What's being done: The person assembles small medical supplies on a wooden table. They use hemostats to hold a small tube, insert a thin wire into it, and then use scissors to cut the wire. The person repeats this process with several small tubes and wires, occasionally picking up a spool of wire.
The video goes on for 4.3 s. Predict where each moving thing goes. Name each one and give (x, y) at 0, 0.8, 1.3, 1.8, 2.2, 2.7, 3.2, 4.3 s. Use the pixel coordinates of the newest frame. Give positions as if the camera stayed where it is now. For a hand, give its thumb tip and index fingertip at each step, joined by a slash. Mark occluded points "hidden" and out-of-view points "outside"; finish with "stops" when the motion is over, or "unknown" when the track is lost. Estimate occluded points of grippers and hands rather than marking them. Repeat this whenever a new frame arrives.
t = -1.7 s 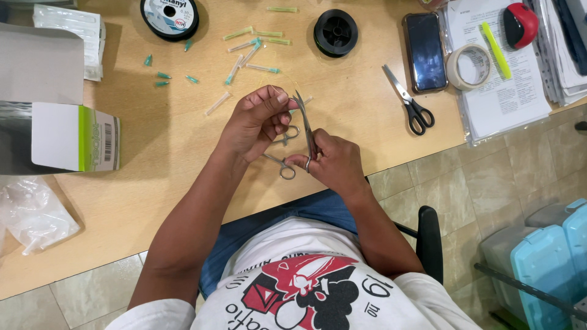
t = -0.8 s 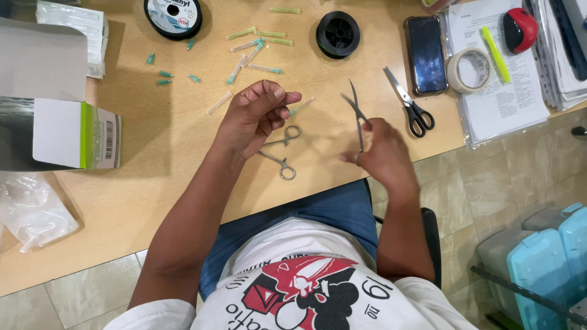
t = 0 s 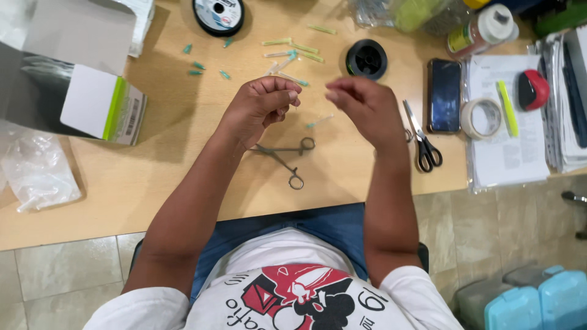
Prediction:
right hand: (327, 93)/(330, 85) (292, 84)/(291, 82) (293, 91)/(296, 90) (291, 90)/(293, 88) (292, 90)/(292, 88) (293, 89)/(295, 88) (293, 89)/(296, 86) (295, 83)/(297, 84)

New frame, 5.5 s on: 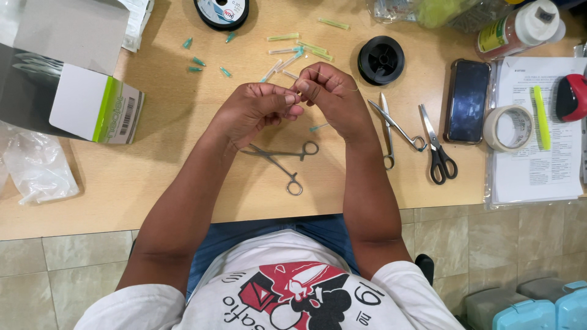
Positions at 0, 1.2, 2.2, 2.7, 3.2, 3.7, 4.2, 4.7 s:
curved steel hemostat: (277, 159) (277, 159) (277, 159) (277, 159) (280, 165) (288, 169) (297, 135) (286, 94)
small needle with thin thread: (298, 96) (292, 100) (290, 98) (287, 93) (284, 84) (259, 77) (282, 81) (278, 73)
left hand: (294, 99)/(298, 98) (291, 102)/(288, 100) (288, 103)/(289, 100) (284, 96)/(284, 94) (280, 91)/(280, 88) (254, 67)/(253, 75) (280, 83)/(281, 87) (275, 80)/(276, 74)
right hand: (298, 82)/(299, 83) (292, 103)/(296, 97) (292, 95)/(295, 93) (290, 96)/(288, 91) (296, 188)/(300, 164) (311, 193)/(310, 180) (307, 180)/(282, 170) (312, 114)/(277, 126)

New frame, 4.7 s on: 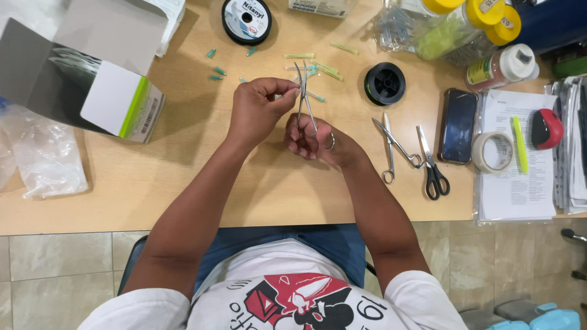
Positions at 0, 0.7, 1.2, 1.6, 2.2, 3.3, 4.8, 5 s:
curved steel hemostat: (305, 108) (311, 112) (311, 113) (311, 113) (310, 113) (343, 106) (318, 117) (317, 117)
small needle with thin thread: (300, 89) (303, 94) (303, 94) (302, 95) (302, 95) (292, 79) (310, 98) (310, 99)
left hand: (297, 94)/(298, 90) (297, 100)/(301, 94) (296, 101)/(302, 95) (295, 101)/(302, 95) (295, 99)/(301, 95) (286, 80)/(291, 78) (306, 102)/(311, 97) (306, 103)/(310, 98)
right hand: (333, 127)/(294, 137) (351, 135)/(307, 148) (348, 136)/(312, 151) (341, 138)/(314, 153) (331, 134)/(315, 154) (366, 136)/(331, 142) (358, 136)/(318, 158) (358, 136)/(318, 158)

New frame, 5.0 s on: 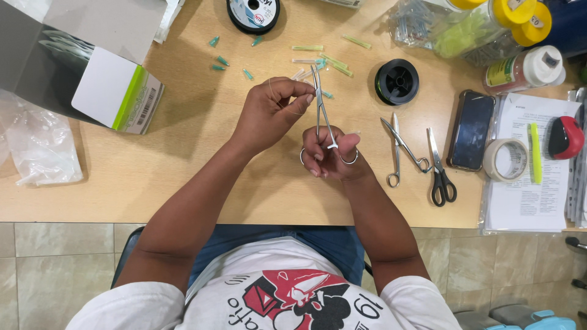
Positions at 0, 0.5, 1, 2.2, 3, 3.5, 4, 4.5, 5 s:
curved steel hemostat: (322, 114) (322, 111) (322, 112) (328, 119) (328, 122) (326, 123) (324, 122) (322, 127) (319, 125)
small needle with thin thread: (316, 94) (314, 94) (315, 94) (305, 79) (309, 86) (309, 93) (307, 94) stops
left hand: (310, 99)/(316, 94) (309, 99)/(314, 94) (310, 98)/(315, 92) (300, 85)/(303, 78) (304, 94)/(308, 87) (303, 103)/(310, 94) (299, 106)/(306, 96) (296, 107)/(304, 99) (294, 107)/(302, 99)
right hand: (364, 137)/(320, 158) (357, 133)/(324, 154) (352, 145)/(324, 158) (309, 161)/(332, 145) (311, 166)/(332, 148) (311, 165)/(332, 151) (311, 163)/(332, 153) (308, 168)/(328, 156) (304, 157)/(325, 153)

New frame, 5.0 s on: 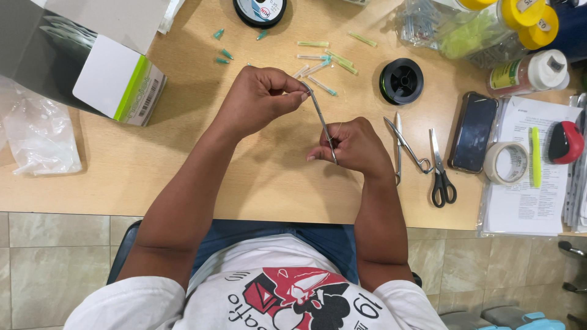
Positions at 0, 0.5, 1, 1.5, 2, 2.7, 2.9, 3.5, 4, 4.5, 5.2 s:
curved steel hemostat: (323, 122) (333, 126) (332, 183) (337, 153) stops
small needle with thin thread: (308, 92) (302, 82) (291, 62) (307, 77) (312, 82) (313, 94) (312, 94) (303, 76) (318, 90) (318, 88) (314, 82)
left hand: (299, 102)/(307, 95) (298, 86)/(300, 83) (286, 66)/(286, 58) (304, 80)/(305, 75) (308, 87)/(309, 80) (307, 107)/(312, 96) (310, 104)/(310, 98) (294, 74)/(296, 61) (309, 105)/(317, 91) (307, 101)/(319, 87) (304, 89)/(312, 74)
right hand: (307, 154)/(328, 151) (317, 168)/(336, 138) (338, 215)/(347, 163) (352, 138)/(349, 131) (314, 80)/(314, 77) (325, 78)/(321, 83) (316, 82)/(315, 85) (306, 91)/(305, 91) (328, 78)/(326, 76) (328, 82)/(323, 82) (325, 82)/(317, 87)

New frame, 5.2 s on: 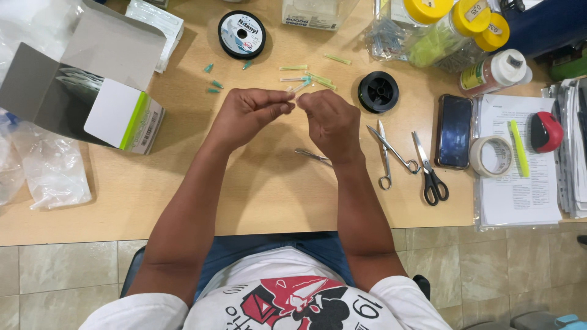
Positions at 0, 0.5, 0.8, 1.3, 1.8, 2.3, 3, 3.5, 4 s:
small needle with thin thread: (293, 101) (273, 92) (293, 101) (282, 96) (294, 100) (297, 101) (293, 101) (294, 109) (296, 112)
left hand: (287, 108)/(291, 94) (268, 93)/(274, 76) (286, 109)/(292, 95) (273, 91)/(277, 74) (286, 101)/(294, 98) (286, 102)/(295, 100) (295, 118)/(296, 96) (299, 129)/(298, 105) (293, 127)/(281, 96)
right hand: (302, 100)/(296, 104) (287, 109)/(287, 114) (303, 100)/(300, 102) (284, 112)/(286, 114) (295, 104)/(293, 107) (292, 100)/(291, 104) (306, 99)/(307, 79) (295, 118)/(294, 92) (299, 124)/(301, 91)

